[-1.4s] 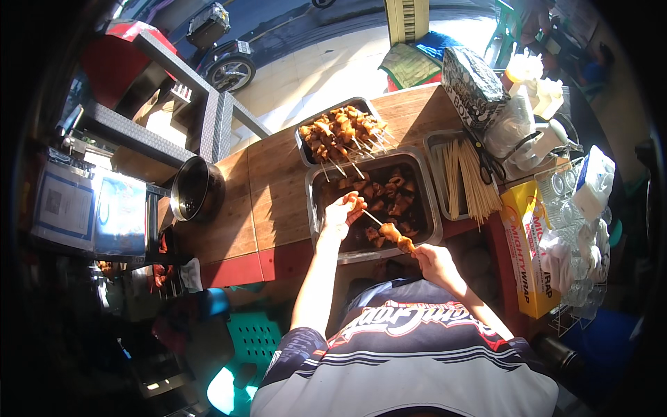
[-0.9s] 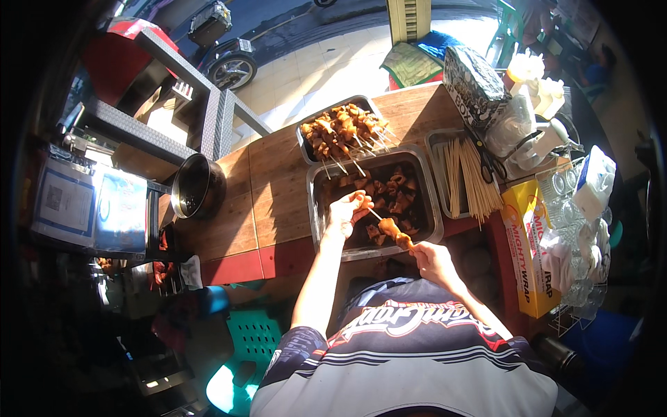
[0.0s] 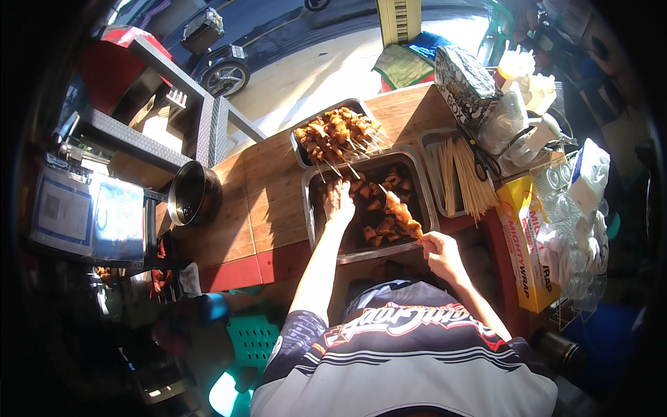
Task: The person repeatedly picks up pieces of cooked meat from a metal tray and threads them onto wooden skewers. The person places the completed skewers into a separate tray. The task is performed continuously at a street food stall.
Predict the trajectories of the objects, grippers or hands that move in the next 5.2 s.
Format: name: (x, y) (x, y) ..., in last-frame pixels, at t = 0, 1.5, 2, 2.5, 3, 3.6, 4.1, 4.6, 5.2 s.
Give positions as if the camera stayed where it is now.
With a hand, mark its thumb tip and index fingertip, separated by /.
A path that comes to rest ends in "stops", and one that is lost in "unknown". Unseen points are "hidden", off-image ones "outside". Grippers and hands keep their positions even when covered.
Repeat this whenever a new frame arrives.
wooden skewer with meat: (401, 214) (390, 224) (381, 207) (377, 203) (377, 209) (375, 229) (396, 218) (388, 230) (430, 208)
marinated meat piece: (393, 202) (379, 213) (371, 198) (369, 194) (368, 202) (365, 224) (385, 209) (369, 213) hidden
marinated meat piece: hidden (370, 199) (361, 186) (359, 181) (358, 189) (350, 210) hidden hidden hidden
left hand: (348, 195)/(348, 181) (368, 197)/(370, 192) (365, 210)/(365, 202) (368, 235)/(369, 225) (348, 208)/(349, 204) (352, 208)/(354, 205) (360, 200)/(357, 198) (368, 207)/(370, 206) (383, 197)/(381, 185)
right hand: (424, 242)/(421, 244) (414, 252)/(410, 253) (415, 248)/(409, 247) (410, 243)/(404, 243) (413, 244)/(408, 243) (413, 252)/(409, 251) (428, 250)/(425, 249) (421, 253)/(417, 252) (456, 244)/(452, 241)

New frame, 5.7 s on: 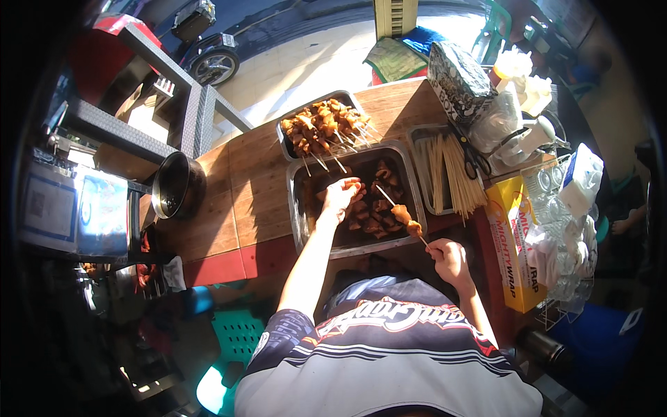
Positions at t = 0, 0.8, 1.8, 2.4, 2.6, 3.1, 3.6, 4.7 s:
wooden skewer with meat: (403, 216) (378, 221) (380, 207) (370, 229) (369, 227) (368, 221) (366, 213) hidden
marinated meat piece: (355, 189) (359, 188) (371, 191) (358, 216) (358, 213) (360, 203) (358, 199) hidden
marinated meat piece: hidden hidden (326, 194) (339, 198) (339, 195) (344, 194) (345, 189) hidden
left hand: (359, 185)/(359, 180) (348, 183)/(351, 178) (325, 201)/(325, 186) (332, 191)/(335, 189) (332, 189)/(337, 187) (348, 194)/(351, 189) (339, 190)/(346, 183) (344, 195)/(347, 186)
right hand: (434, 250)/(430, 247) (408, 256)/(404, 254) (413, 244)/(409, 244) (407, 262)/(404, 260) (406, 262)/(402, 261) (402, 260)/(399, 259) (398, 250)/(394, 251) (456, 181)/(461, 174)

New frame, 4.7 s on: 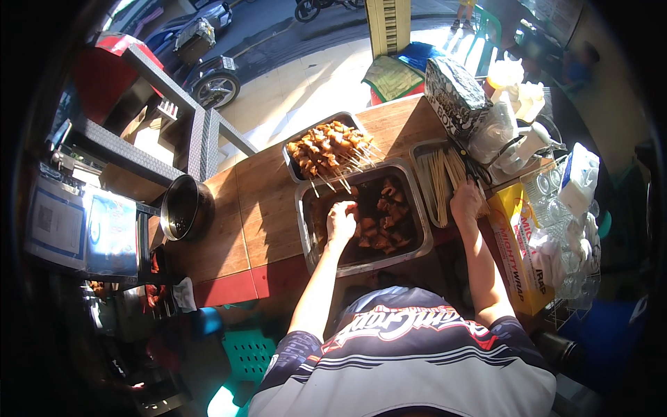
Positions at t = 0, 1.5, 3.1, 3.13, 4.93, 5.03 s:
marinated meat piece: hidden (367, 211) (373, 217) (374, 216) (404, 252) (403, 251)
left hand: (351, 214)/(354, 205) (360, 204)/(363, 201) (365, 211)/(368, 207) (365, 211)/(368, 208) (360, 209)/(361, 205) (361, 208)/(362, 204)
right hand: (458, 193)/(463, 186) (421, 252)/(422, 250) (405, 256)/(408, 256) (405, 255)/(408, 255) (420, 268)/(418, 265) (419, 268)/(417, 265)

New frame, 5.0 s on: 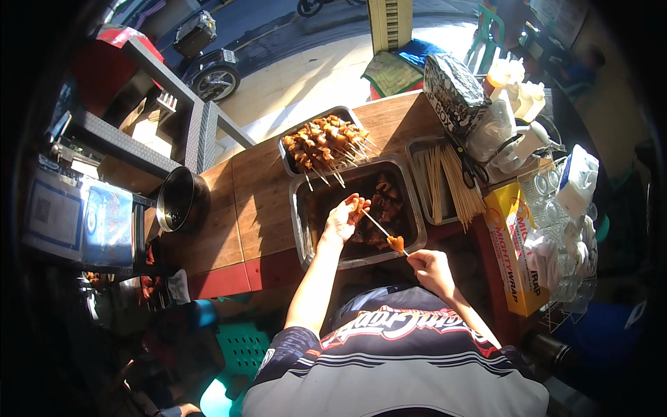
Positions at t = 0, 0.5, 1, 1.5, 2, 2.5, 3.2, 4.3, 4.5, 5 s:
wooden skewer with meat: (382, 230) (380, 219) (384, 211) (375, 231) (373, 230) (373, 228) (383, 216) (369, 231) stops
marinated meat piece: (396, 244) (390, 230) (395, 226) (390, 244) (387, 244) (386, 241) (394, 229) (384, 245) stops
marinated meat piece: (357, 208) (374, 213) (386, 214) (380, 234) (376, 233) (375, 230) (385, 218) (372, 234) stops
marinated meat piece: hidden hidden (333, 205) (341, 209) (345, 204) (352, 206) (374, 207) (360, 226) stops
marinated meat piece: hidden hidden hidden hidden hidden hidden hidden (338, 205) (340, 204) (352, 211)
left hand: (355, 199)/(356, 195) (370, 206)/(373, 202) (346, 219)/(345, 205) (341, 203)/(343, 202) (341, 200)/(347, 199) (346, 201)/(353, 200) (354, 235)/(355, 221) (334, 205)/(337, 198) (335, 205)/(339, 199) (351, 209)/(357, 208)
right hand: (411, 261)/(410, 258) (404, 250)/(403, 247) (407, 245)/(405, 245) (404, 261)/(404, 260) (402, 261)/(403, 260) (399, 259)/(399, 258) (405, 247)/(403, 250) (399, 262)/(398, 264) (399, 262)/(399, 264) (396, 257)/(396, 259)

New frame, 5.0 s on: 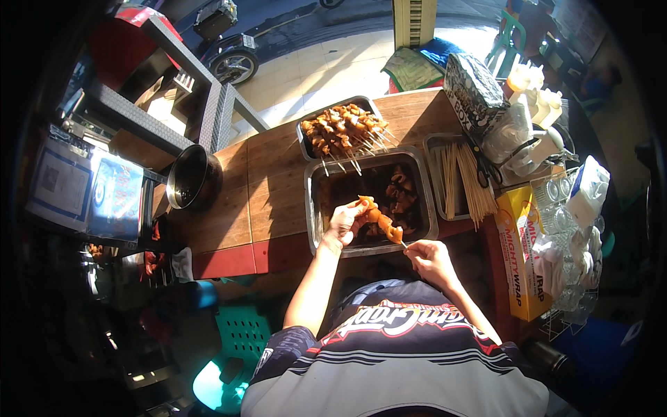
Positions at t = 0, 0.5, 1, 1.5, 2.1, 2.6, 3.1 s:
marinated meat piece: (374, 215) (381, 212) (376, 228) (374, 227) (373, 224) (371, 224) hidden
marinated meat piece: (366, 203) (380, 200) (373, 217) (370, 215) (369, 212) (368, 211) (376, 198)
marinated meat piece: hidden hidden (353, 207) (361, 200) (361, 198) (345, 192) hidden
left hand: (365, 201)/(372, 200) (354, 226)/(356, 210) (350, 201)/(351, 194) (355, 196)/(361, 192) (359, 195)/(365, 190) (339, 185)/(343, 180) (367, 202)/(376, 199)
right hand: (407, 252)/(406, 254) (412, 247)/(410, 250) (410, 258)/(409, 262) (407, 258)/(407, 262) (404, 257)/(403, 260) (407, 254)/(405, 251) (406, 244)/(406, 241)

